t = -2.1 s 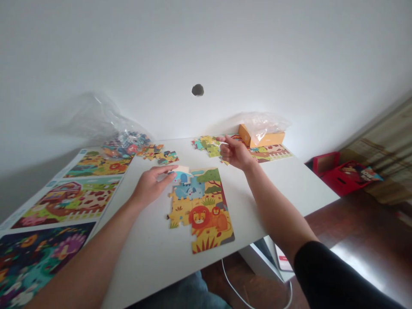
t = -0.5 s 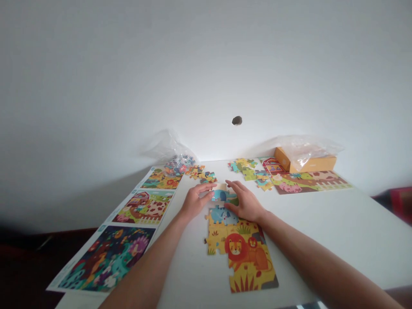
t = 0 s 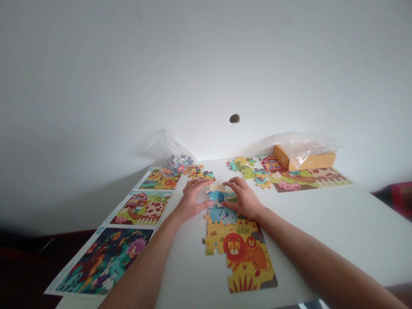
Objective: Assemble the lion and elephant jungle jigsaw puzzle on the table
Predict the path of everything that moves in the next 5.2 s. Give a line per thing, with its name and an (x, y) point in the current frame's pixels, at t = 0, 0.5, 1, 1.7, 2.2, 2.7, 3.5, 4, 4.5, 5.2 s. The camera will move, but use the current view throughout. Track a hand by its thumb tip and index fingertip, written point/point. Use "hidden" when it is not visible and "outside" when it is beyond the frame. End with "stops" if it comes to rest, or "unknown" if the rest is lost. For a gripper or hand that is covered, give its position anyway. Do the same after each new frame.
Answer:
left hand: (213, 201)/(213, 182) (211, 201)/(212, 189) (210, 202)/(211, 190) (209, 202)/(217, 200) (209, 203)/(217, 200) (208, 203)/(217, 201) (204, 194)/(208, 190) (211, 206)/(216, 199) (211, 207)/(216, 201) (207, 202)/(214, 196)
right hand: (223, 203)/(222, 184) (223, 206)/(221, 187) (223, 203)/(221, 188) (224, 203)/(221, 191) (235, 203)/(224, 198) (233, 203)/(223, 199) (224, 222)/(215, 212) (226, 220)/(216, 211) (226, 220)/(216, 210) (228, 214)/(221, 207)

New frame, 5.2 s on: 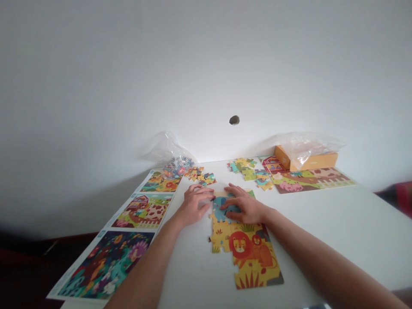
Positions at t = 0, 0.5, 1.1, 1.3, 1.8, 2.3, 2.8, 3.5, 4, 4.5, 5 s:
cream puzzle piece with blue cloud and pink patch: (232, 167) (232, 167) (232, 167) (232, 167) (232, 167) (232, 167) (232, 167) (228, 169) (228, 170) (226, 171) (224, 174)
yellow and turquoise puzzle piece: (263, 182) (260, 178) (256, 176) (256, 176) (257, 176) hidden hidden (261, 179) stops
left hand: (208, 204)/(215, 198) (217, 224)/(223, 207) (219, 228)/(223, 208) (219, 227)/(223, 208) (209, 197)/(209, 189) (210, 196)/(209, 187) (209, 197)/(209, 188) (209, 198)/(209, 188) (205, 195)/(208, 188) stops
right hand: (229, 216)/(222, 209) (255, 182)/(257, 173) (255, 181)/(258, 171) (257, 179)/(258, 172) (258, 176)/(258, 171) (238, 177)/(238, 169) (242, 166)/(245, 162) (237, 173)/(229, 171) (226, 178)/(228, 174) (223, 180)/(227, 178) (225, 178)/(226, 172)

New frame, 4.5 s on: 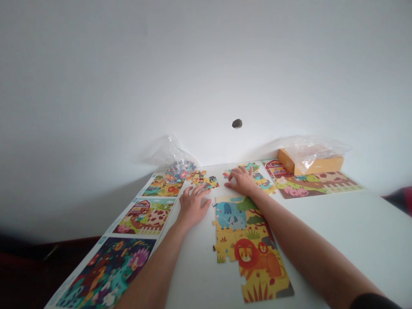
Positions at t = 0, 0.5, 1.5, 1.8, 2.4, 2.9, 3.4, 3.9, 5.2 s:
cream puzzle piece with blue cloud and pink patch: (229, 175) (228, 178) (210, 190) (207, 191) (208, 203) (208, 207) stops
left hand: (208, 199)/(210, 192) (208, 199)/(210, 190) (207, 190)/(205, 189) (202, 190)/(201, 191) (204, 200)/(207, 193) (209, 215)/(215, 203) (211, 214)/(215, 206) (211, 214)/(216, 207) (212, 212)/(218, 204)
right hand: (226, 184)/(230, 181) (228, 182)/(229, 176) (229, 223)/(226, 196) stops

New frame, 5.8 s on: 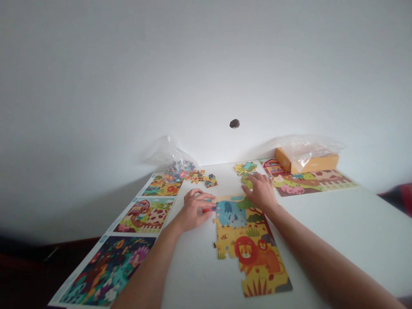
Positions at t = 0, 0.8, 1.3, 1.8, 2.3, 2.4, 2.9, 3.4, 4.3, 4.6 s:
cream corner puzzle piece with green treetop: (247, 181) (244, 179) (240, 180) (223, 206) (222, 206) (222, 205) (222, 199) (218, 195) (211, 195) (198, 194)
left hand: (209, 212)/(217, 208) (209, 212)/(216, 208) (211, 211)/(217, 202) (217, 210)/(219, 191) (217, 214)/(220, 191) (220, 219)/(218, 189) (212, 200)/(214, 195) (210, 197)/(213, 187) (205, 194)/(206, 185) (190, 189)/(195, 186)
right hand: (243, 187)/(246, 181) (243, 186)/(250, 181) (240, 188)/(242, 180) (229, 198)/(223, 201) (222, 203)/(221, 200) (222, 202)/(222, 198) (224, 201)/(229, 193) (228, 200)/(225, 188) (227, 205)/(225, 193) (227, 210)/(224, 199)

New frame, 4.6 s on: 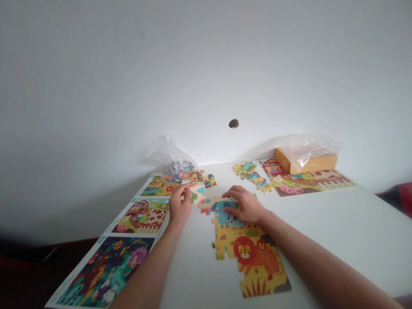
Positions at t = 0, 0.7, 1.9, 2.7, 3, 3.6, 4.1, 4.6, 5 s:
cream corner puzzle piece with green treetop: (197, 194) (193, 193) (199, 204) stops
left hand: (189, 189)/(194, 186) (186, 188)/(188, 184) (201, 209)/(207, 197) (204, 208)/(207, 200) (204, 207)/(207, 200) (205, 207)/(208, 203) stops
right hand: (226, 210)/(223, 199) (230, 216)/(225, 203) (233, 213)/(229, 198) (233, 213)/(230, 198) (233, 213)/(229, 198) (233, 213)/(229, 198) (233, 214)/(230, 198) (233, 215)/(230, 198) (233, 211)/(231, 197)

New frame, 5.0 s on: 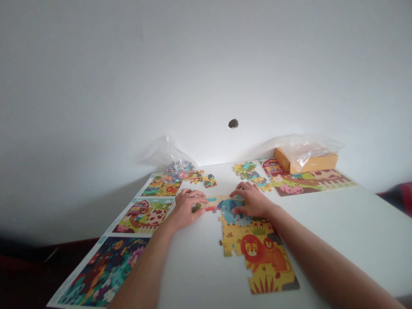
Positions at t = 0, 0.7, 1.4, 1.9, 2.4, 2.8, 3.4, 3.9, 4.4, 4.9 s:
green foliage puzzle piece: (245, 175) (245, 175) (245, 175) (245, 175) (245, 175) (245, 175) (245, 175) (245, 175) (245, 175) (236, 178)
right hand: (233, 211)/(231, 197) (252, 182)/(253, 174) (263, 172)/(266, 173) (257, 185)/(262, 178) (255, 183)/(257, 179) (255, 185)/(253, 180) (256, 183)/(251, 178) (247, 180)/(245, 177) (246, 181)/(245, 178) (240, 187)/(238, 181)

